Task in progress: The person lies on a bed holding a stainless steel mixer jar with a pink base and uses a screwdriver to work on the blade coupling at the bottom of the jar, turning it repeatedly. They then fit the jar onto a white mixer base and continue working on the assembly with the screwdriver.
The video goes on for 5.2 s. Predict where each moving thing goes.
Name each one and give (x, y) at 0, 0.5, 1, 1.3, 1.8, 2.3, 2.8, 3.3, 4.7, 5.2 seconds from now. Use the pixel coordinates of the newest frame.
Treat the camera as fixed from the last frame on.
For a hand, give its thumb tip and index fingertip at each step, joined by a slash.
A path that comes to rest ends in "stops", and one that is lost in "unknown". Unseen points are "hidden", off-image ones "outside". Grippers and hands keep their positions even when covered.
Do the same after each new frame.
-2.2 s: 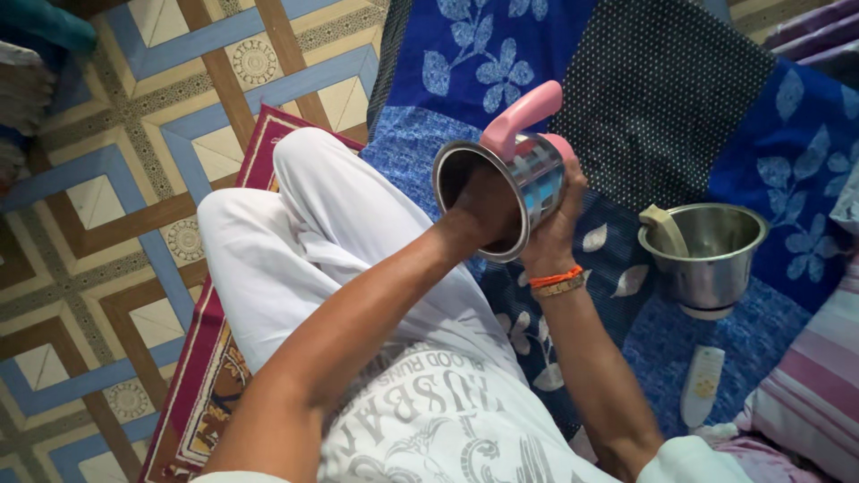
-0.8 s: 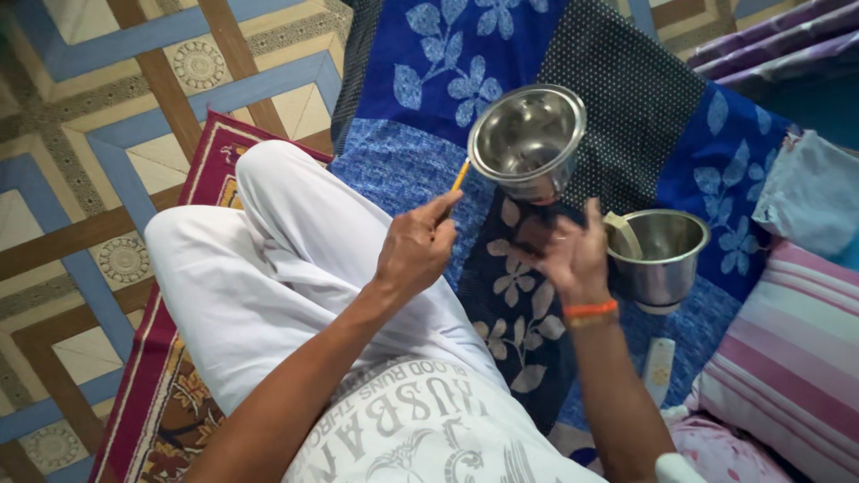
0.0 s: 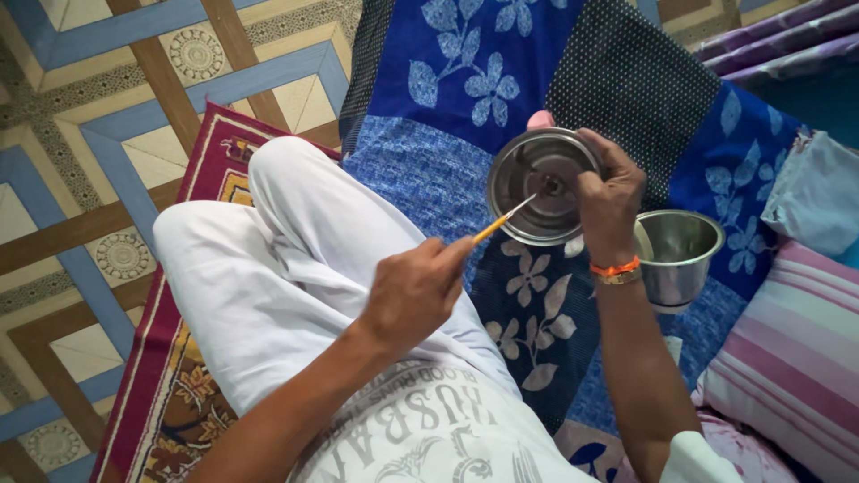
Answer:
steel mixer jar with pink handle and base: (546, 185) (556, 187) (552, 193) (544, 198) (544, 201) (542, 205) (538, 208) (541, 207) (525, 216) (516, 225)
yellow screwdriver: (491, 228) (519, 204) (507, 206) (500, 211) (522, 237) (514, 229) (501, 224) (517, 232) (502, 241) (481, 225)
left hand: (459, 274)/(467, 245) (499, 226)/(503, 218) (495, 238)/(496, 232) (488, 247)/(494, 237) (495, 253)/(503, 241) (494, 253)/(497, 244) (486, 255)/(490, 246) (490, 252)/(496, 241) (485, 244)/(486, 243) (462, 239)/(472, 230)
right hand: (587, 175)/(576, 135) (598, 178)/(589, 143) (591, 187)/(585, 147) (580, 187)/(573, 149) (580, 190)/(575, 154) (572, 186)/(573, 157) (575, 194)/(572, 159) (581, 200)/(578, 162) (565, 212)/(557, 175) (662, 403)/(753, 396)

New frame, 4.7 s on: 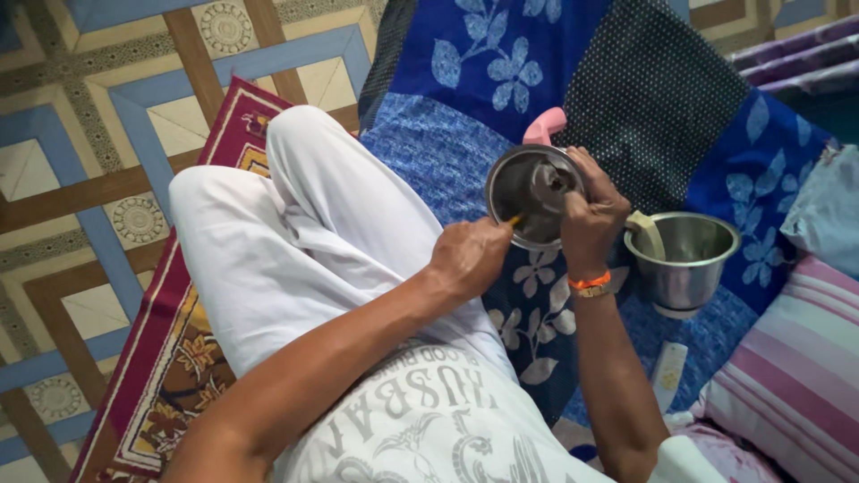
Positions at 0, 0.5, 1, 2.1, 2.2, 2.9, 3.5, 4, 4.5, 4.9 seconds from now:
steel mixer jar with pink handle and base: (538, 195) (529, 193) (529, 193) (593, 176) (596, 177) (578, 178) (572, 177) (628, 159) (573, 172) (517, 160)
yellow screwdriver: (513, 221) (494, 205) (490, 206) (508, 202) (506, 206) (540, 192) (535, 199) (492, 187) (487, 248) (487, 248)
left hand: (496, 222)/(496, 222) (473, 217)/(483, 209) (479, 230)/(492, 216) (487, 232)/(491, 216) (486, 234)/(488, 217) (526, 215)/(524, 212) (516, 216)/(517, 214) (474, 231)/(473, 215) (537, 203)/(525, 127) (501, 202)/(470, 132)
right hand: (579, 195)/(575, 156) (667, 355)/(764, 343) (597, 287)/(672, 262) (633, 187)/(640, 161) (640, 186)/(643, 163) (618, 191)/(623, 153) (615, 181)/(616, 148) (661, 178)/(676, 150) (616, 179)/(594, 155) (559, 161)/(512, 150)

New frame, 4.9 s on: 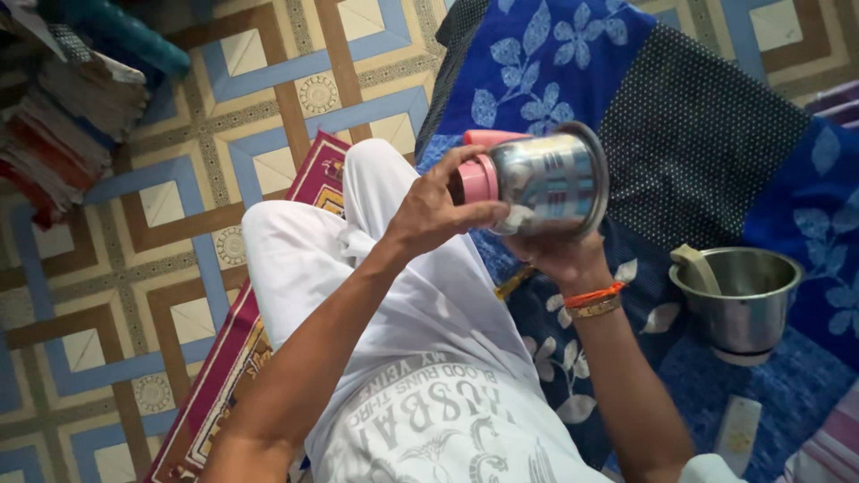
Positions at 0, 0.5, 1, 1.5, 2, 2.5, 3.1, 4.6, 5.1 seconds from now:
steel mixer jar with pink handle and base: (537, 182) (484, 188) (303, 98) (2, 35) outside outside outside outside outside
left hand: (506, 210)/(486, 154) (385, 143)/(414, 177) (210, 91)/(232, 75) outside outside outside outside outside outside
right hand: (576, 182)/(530, 172) (484, 166)/(471, 160) (345, 112)/(342, 126) (36, 43)/(79, 91) outside unknown

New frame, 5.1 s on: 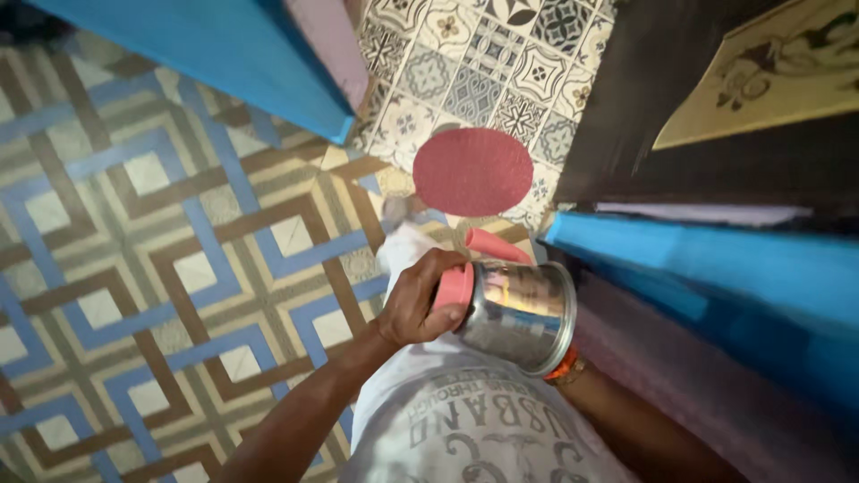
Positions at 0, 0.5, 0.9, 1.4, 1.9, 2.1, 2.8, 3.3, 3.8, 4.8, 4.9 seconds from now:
steel mixer jar with pink handle and base: (510, 313) (576, 3) outside outside outside outside outside outside outside outside outside
left hand: (456, 300)/(457, 257) outside outside outside outside outside outside outside outside outside outside

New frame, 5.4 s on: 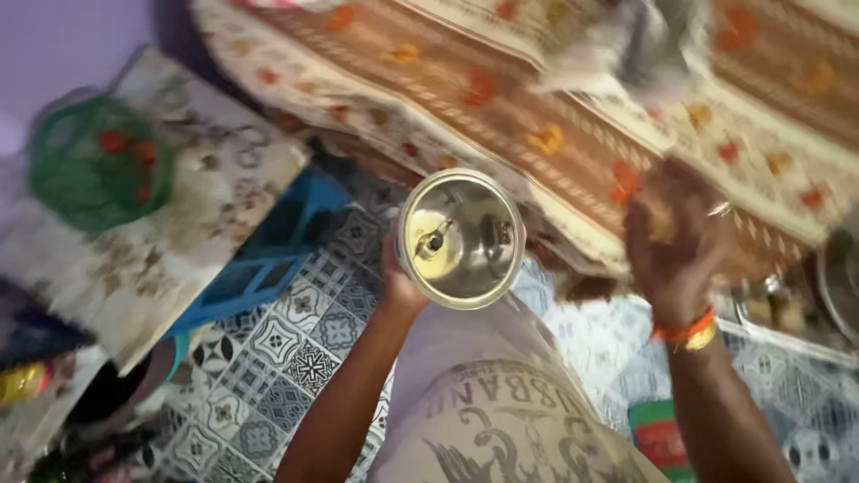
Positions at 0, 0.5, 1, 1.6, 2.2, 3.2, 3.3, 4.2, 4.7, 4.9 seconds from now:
steel mixer jar with pink handle and base: (459, 239) (594, 414) outside outside outside outside outside outside outside outside
crumpled white packet: (634, 48) (621, 108) hidden hidden hidden hidden hidden hidden hidden hidden
left hand: (390, 230)/(424, 218) (549, 346)/(572, 363) outside/(794, 471) outside outside outside outside outside outside outside
right hand: (631, 210)/(639, 192) (589, 424)/(589, 401) outside/(748, 463) outside outside outside outside outside outside outside

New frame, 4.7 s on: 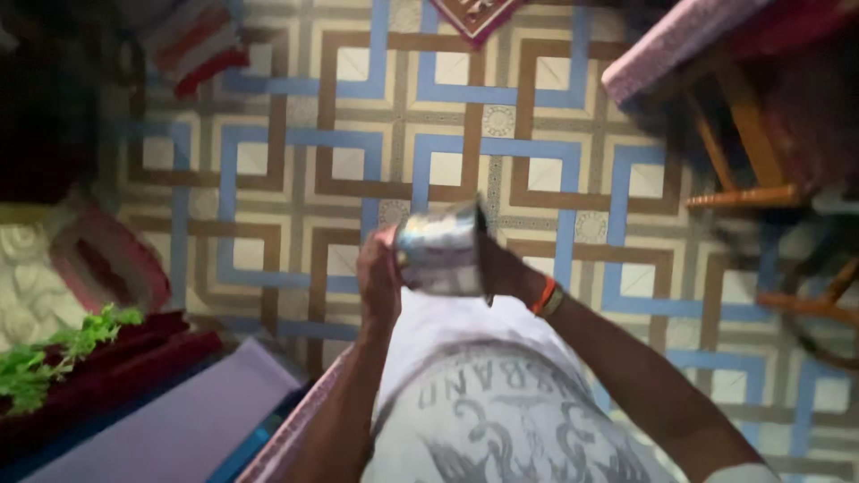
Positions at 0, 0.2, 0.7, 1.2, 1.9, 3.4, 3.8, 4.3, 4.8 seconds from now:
steel mixer jar with pink handle and base: (442, 251) (451, 146) outside outside outside outside outside outside outside
left hand: (374, 236)/(398, 227) (380, 138)/(406, 129) outside outside outside outside outside outside outside
right hand: (454, 250)/(443, 222) (475, 128)/(453, 131) outside outside outside outside outside outside outside

